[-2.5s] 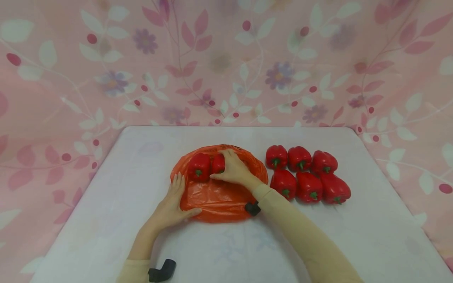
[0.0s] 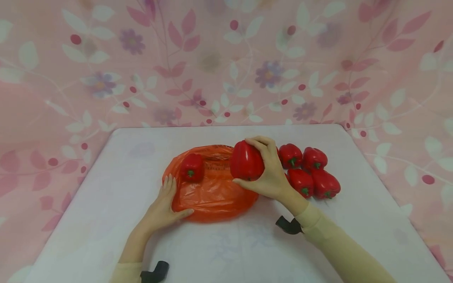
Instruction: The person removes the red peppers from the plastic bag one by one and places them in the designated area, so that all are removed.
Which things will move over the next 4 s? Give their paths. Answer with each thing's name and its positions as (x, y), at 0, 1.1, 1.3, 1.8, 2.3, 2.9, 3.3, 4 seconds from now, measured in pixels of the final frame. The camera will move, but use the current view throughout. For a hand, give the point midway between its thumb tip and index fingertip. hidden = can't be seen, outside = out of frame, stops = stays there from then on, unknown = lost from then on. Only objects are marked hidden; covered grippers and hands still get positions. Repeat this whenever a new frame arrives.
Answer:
red bell pepper: (247, 161) (278, 178) (282, 182) (287, 195) (281, 210) (281, 208) (281, 217) (281, 217)
right hand: (239, 161) (272, 177) (276, 182) (278, 195) (271, 212) (272, 210) (272, 200) (251, 189)

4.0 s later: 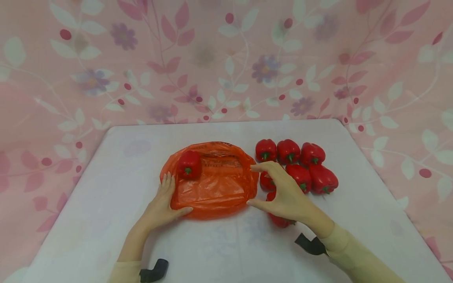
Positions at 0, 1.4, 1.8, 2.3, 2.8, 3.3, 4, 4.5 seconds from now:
right hand: (249, 186) (207, 166) (198, 163) (191, 161) (183, 159) (180, 159) (183, 160) (184, 160)

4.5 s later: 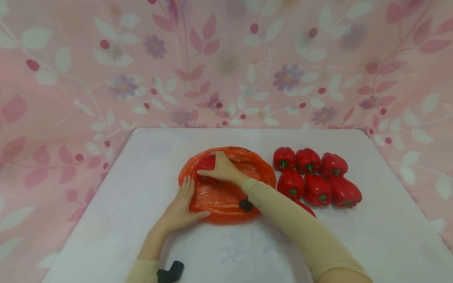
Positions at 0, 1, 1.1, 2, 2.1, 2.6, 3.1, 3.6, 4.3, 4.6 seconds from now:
red bell pepper: (207, 166) (211, 149) (212, 150) (246, 154) (251, 153) (280, 157) (302, 165) (322, 177) (342, 214) (338, 220)
right hand: (203, 162) (206, 147) (207, 148) (241, 152) (247, 152) (276, 156) (298, 164) (319, 177) (333, 217) (329, 222)

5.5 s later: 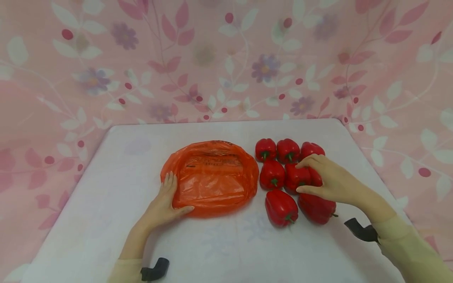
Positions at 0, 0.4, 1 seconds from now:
right hand: (298, 182) (311, 201) (311, 209)

